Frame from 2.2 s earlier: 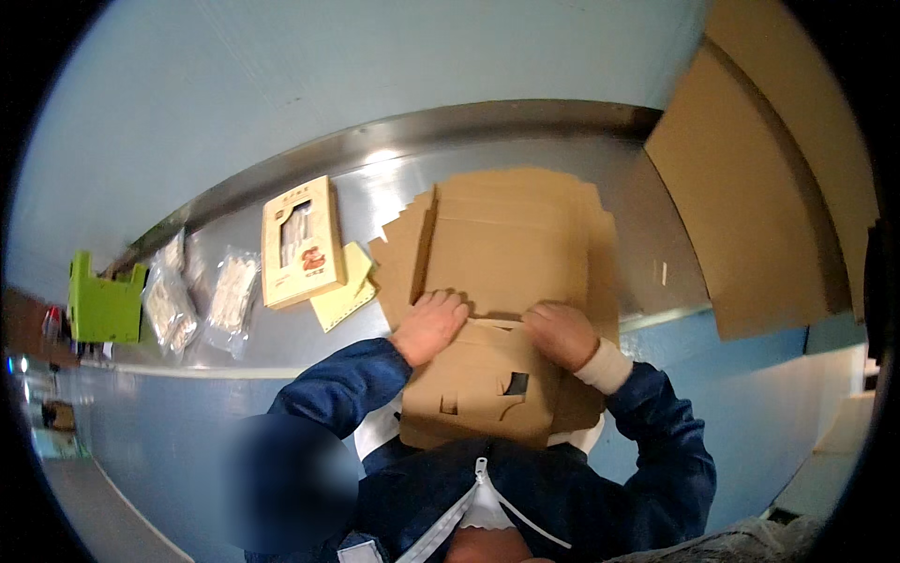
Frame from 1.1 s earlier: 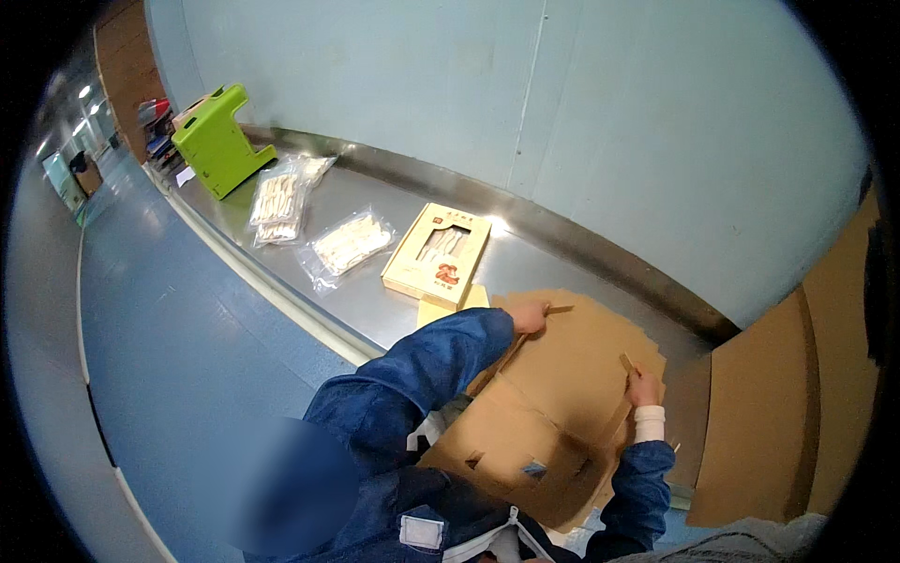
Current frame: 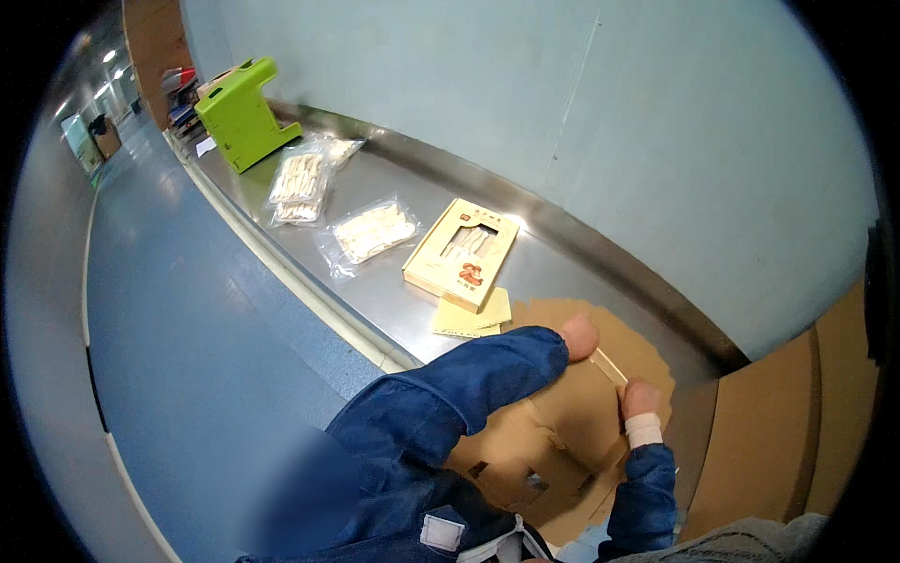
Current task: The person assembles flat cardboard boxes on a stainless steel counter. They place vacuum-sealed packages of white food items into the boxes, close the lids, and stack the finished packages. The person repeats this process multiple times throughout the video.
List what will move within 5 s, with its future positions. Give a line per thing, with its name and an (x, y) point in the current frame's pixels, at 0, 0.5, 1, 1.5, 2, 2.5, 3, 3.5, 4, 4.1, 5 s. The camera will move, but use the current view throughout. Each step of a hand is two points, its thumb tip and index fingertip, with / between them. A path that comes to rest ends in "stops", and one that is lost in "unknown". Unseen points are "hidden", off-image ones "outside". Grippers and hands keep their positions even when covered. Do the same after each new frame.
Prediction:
cardboard box with window and cream printed lid: (560, 429) (543, 423) (561, 431) (558, 426) (554, 419) (585, 449) (585, 449) (585, 449) (585, 449) (585, 449) (555, 430)
sealed clear pack of white mushroom slices: (373, 231) (373, 231) (373, 231) (386, 229) (407, 221) (554, 348) (587, 340) (598, 351) (613, 397) (611, 395) (584, 405)
left hand: (586, 350)/(580, 344) (368, 279)/(382, 287) (338, 260)/(352, 267) (384, 248)/(391, 252) (378, 254)/(381, 261) (480, 357)/(485, 362) (519, 410)/(528, 404) (537, 410)/(541, 407) (532, 412)/(545, 406) (531, 420)/(540, 416) (567, 350)/(574, 332)
right hand: (618, 390)/(631, 392) (621, 390)/(628, 394) (641, 415)/(652, 403) (642, 417)/(653, 403) (619, 400)/(631, 383) (558, 411)/(549, 404) (570, 411)/(568, 402) (563, 415)/(553, 413) (661, 383)/(684, 361) (663, 372)/(676, 352) (625, 399)/(642, 392)

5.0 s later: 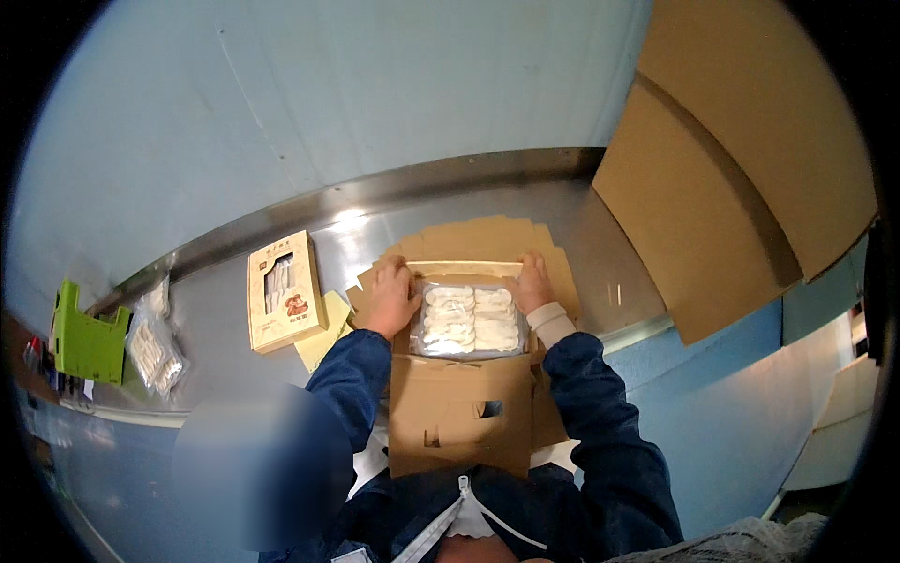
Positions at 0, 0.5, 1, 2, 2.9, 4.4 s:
cardboard box with window and cream printed lid: (464, 360) (464, 364) (456, 341) (454, 315) (462, 328) (385, 273)
sealed clear pack of white mushroom slices: (468, 320) (468, 320) (459, 290) (462, 320) (460, 322) hidden
left hand: (418, 289)/(411, 270) (421, 319)/(406, 292) (387, 352)/(398, 317) (429, 300)/(412, 264) (415, 321)/(405, 310) (328, 298)/(343, 306)
right hand: (511, 276)/(521, 257) (519, 277)/(522, 265) (517, 287)/(516, 269) (476, 299)/(492, 259) (533, 267)/(528, 253) (603, 283)/(605, 279)

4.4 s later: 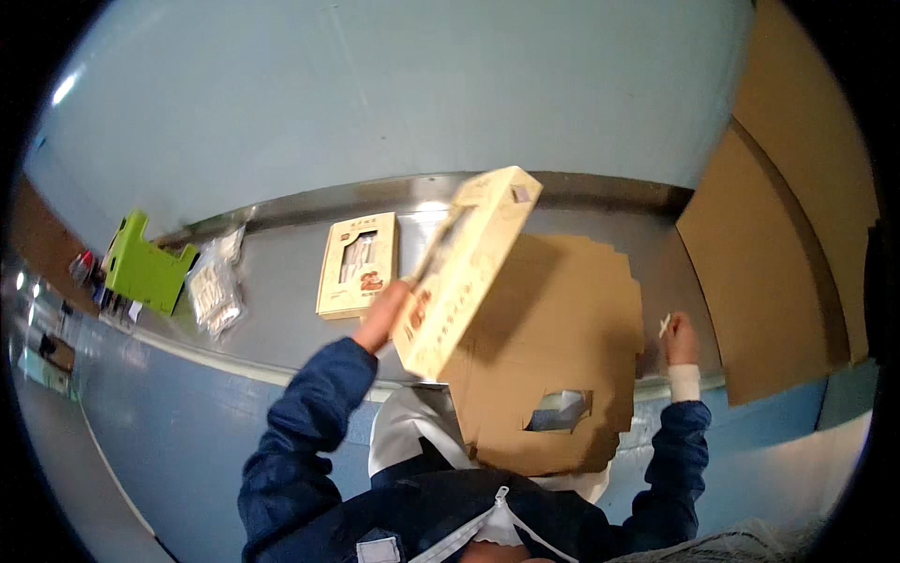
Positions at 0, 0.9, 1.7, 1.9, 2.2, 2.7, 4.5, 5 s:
cardboard box with window and cream printed lid: (464, 270) (352, 256) stops
cardboard box with window and cream printed lid: (541, 352) (540, 346) (538, 355) (536, 354) (537, 355) (530, 366) (524, 364) (533, 380)
left hand: (405, 282)/(417, 293) (482, 325)/(476, 333) (515, 320)/(498, 290) (515, 325)/(507, 295) (459, 342)/(476, 324) (496, 364)/(497, 354) (484, 258)/(484, 254) (520, 294)/(521, 285)
right hand: (668, 324)/(670, 321) (624, 332)/(641, 329) (581, 341)/(597, 316) (577, 342)/(588, 317) (603, 384)/(597, 368) (562, 382)/(563, 378) (600, 288)/(602, 281) (579, 313)/(593, 301)

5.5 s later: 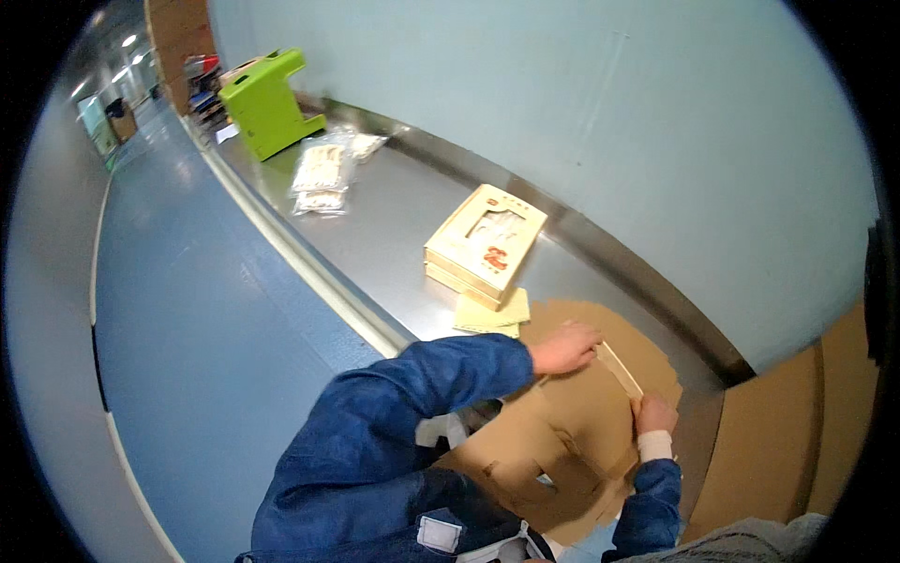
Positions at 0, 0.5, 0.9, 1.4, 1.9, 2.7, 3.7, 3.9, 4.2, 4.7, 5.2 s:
cardboard box with window and cream printed lid: (560, 429) (580, 441) (602, 445) (585, 439) (573, 442) stops
sealed clear pack of white mushroom slices: (322, 167) (322, 167) (318, 168) (362, 168) (598, 364) (647, 406) (650, 366) (647, 400) (621, 409) (605, 414) (603, 415)
left hand: (595, 352)/(596, 345) (348, 207)/(350, 211) (341, 186)/(345, 188) (355, 236)/(364, 224) (501, 388)/(509, 385) (569, 399)/(576, 393) (595, 354)/(594, 352) (593, 388)/(599, 382) (581, 380)/(584, 375) (590, 374)/(600, 344) (594, 386)/(602, 359)
right hand: (634, 399)/(647, 405) (652, 405)/(663, 405) (651, 406)/(665, 405) (646, 402)/(656, 401) (661, 368)/(646, 359) (707, 393)/(696, 374) (709, 408)/(695, 392) (703, 406)/(686, 391) (671, 410)/(666, 408) (652, 408)/(667, 403) (646, 398)/(661, 396)

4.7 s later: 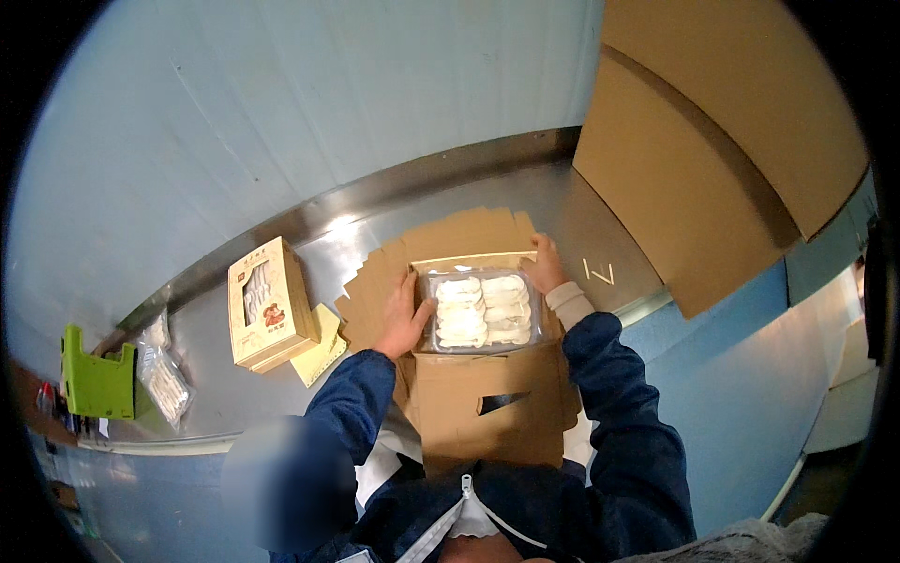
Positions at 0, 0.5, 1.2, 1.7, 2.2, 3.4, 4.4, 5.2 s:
cardboard box with window and cream printed lid: (484, 356) (484, 361) (484, 355) (482, 321) (481, 363) (486, 357) (485, 374) (481, 385)
sealed clear pack of white mushroom slices: (481, 310) (481, 312) (480, 308) (472, 275) (475, 325) (488, 337) (490, 368) (489, 379)
left hand: (431, 301)/(415, 271) (446, 305)/(429, 279) (430, 365)/(429, 328) (413, 344)/(427, 305) (407, 394)/(426, 361) (445, 324)/(428, 322) (446, 352)/(424, 335) (456, 349)/(447, 343)
right hand: (520, 257)/(530, 237) (503, 258)/(518, 240) (553, 300)/(548, 282) (527, 260)/(524, 249) (561, 352)/(551, 331) (495, 319)/(519, 306) (499, 338)/(516, 306) (491, 353)/(490, 312)

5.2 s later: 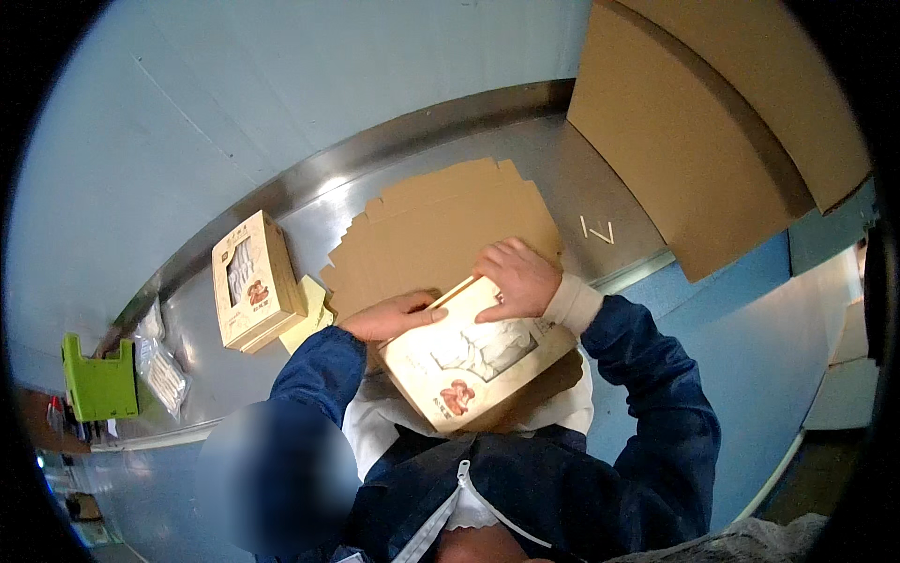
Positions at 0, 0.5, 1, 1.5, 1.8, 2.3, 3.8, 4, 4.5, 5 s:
cardboard box with window and cream printed lid: (475, 352) (457, 281) (465, 304) (503, 243) (504, 225) (482, 232) (230, 285) stops
sealed clear pack of white mushroom slices: (482, 348) (458, 273) (464, 303) (492, 244) (482, 241) (461, 240) hidden hidden hidden hidden
cardboard box with window and cream printed lid: (453, 274) (453, 274) (453, 274) (453, 274) (453, 274) (453, 274) (467, 284) (455, 282) (457, 307) (461, 317)
left hand: (445, 316)/(436, 309) (411, 295)/(422, 286) (395, 285)/(409, 276) (373, 286)/(393, 278) (387, 297)/(405, 291) (441, 322)/(447, 307) (349, 334)/(340, 312) (369, 308)/(372, 294) (437, 306)/(405, 271) (380, 342)/(393, 321)
right hand: (482, 320)/(480, 276) (517, 321)/(510, 291) (520, 335)/(515, 301) (569, 294)/(582, 251) (557, 285)/(558, 245) (551, 277)/(559, 235) (563, 235)/(568, 221) (569, 239)/(568, 219) (496, 282)/(503, 251) (538, 330)/(537, 327)

